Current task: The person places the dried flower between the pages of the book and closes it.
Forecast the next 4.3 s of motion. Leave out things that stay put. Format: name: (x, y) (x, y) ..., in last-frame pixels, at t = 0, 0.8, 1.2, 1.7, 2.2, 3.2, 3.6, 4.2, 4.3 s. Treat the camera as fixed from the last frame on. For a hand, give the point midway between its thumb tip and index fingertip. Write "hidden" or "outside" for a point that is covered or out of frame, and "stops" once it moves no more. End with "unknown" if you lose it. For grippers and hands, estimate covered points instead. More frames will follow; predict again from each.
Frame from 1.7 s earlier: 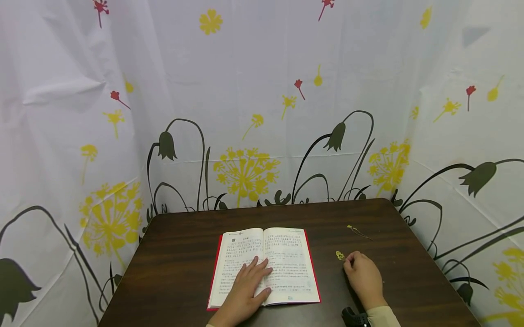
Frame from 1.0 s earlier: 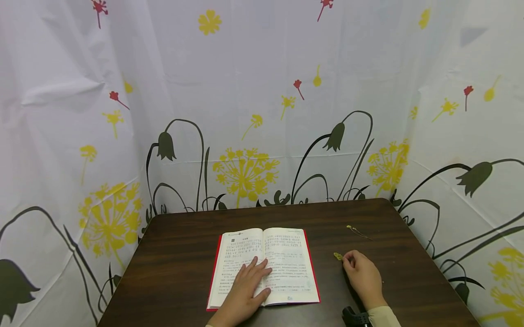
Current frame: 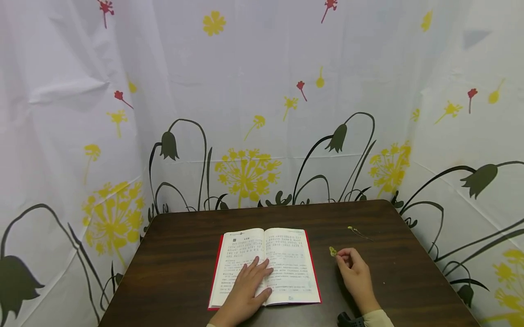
yellow dried flower: (334, 252) (289, 263) (279, 260) (274, 266) (273, 267) (266, 267) stops
right hand: (325, 254) (282, 264) (271, 263) (266, 268) (267, 268) (261, 272) (264, 276) (294, 285) (296, 285)

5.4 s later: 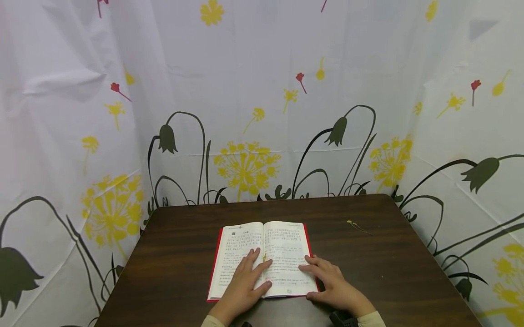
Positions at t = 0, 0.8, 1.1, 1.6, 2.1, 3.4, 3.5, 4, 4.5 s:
left hand: (262, 270) (261, 268) (258, 267) (255, 266) (240, 249) (259, 268) (259, 268) stops
right hand: (291, 279) (292, 267) (296, 256) (286, 255) (249, 291) (249, 296) (251, 296) (295, 271) (337, 236)

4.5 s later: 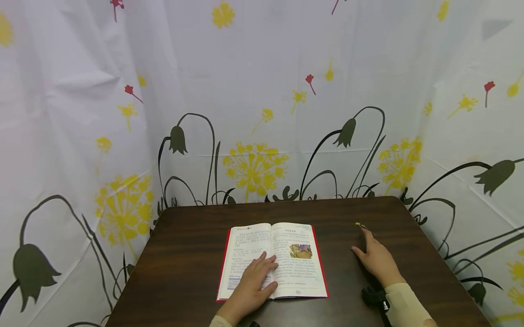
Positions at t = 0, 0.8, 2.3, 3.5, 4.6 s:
dried flower sprig with pale bud: (359, 225) (360, 237) (321, 242) (276, 254) (273, 253)
right hand: (346, 238) (356, 242) (312, 250) (270, 269) (266, 276)

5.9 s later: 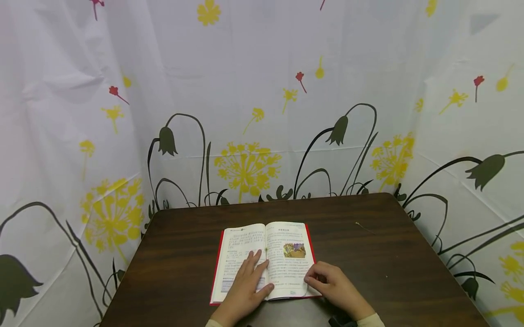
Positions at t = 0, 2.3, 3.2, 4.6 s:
right hand: (295, 278) (258, 301) (257, 300) (321, 261)

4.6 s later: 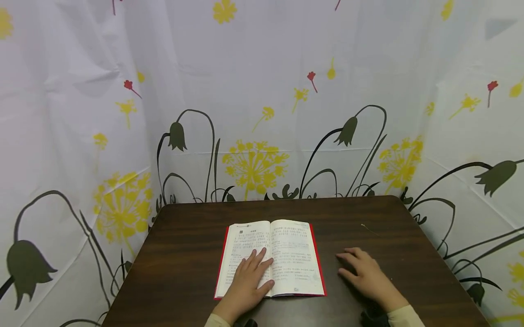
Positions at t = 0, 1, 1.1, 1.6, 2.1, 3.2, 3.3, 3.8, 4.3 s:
thin-stemmed tiny dried flower: (368, 229) (369, 233) (368, 234) (363, 232) (291, 251) (275, 259) (275, 259) hidden hidden
right hand: (326, 261) (368, 240) (368, 240) (358, 240) (285, 264) (266, 263) (266, 262) (261, 271) (261, 270)

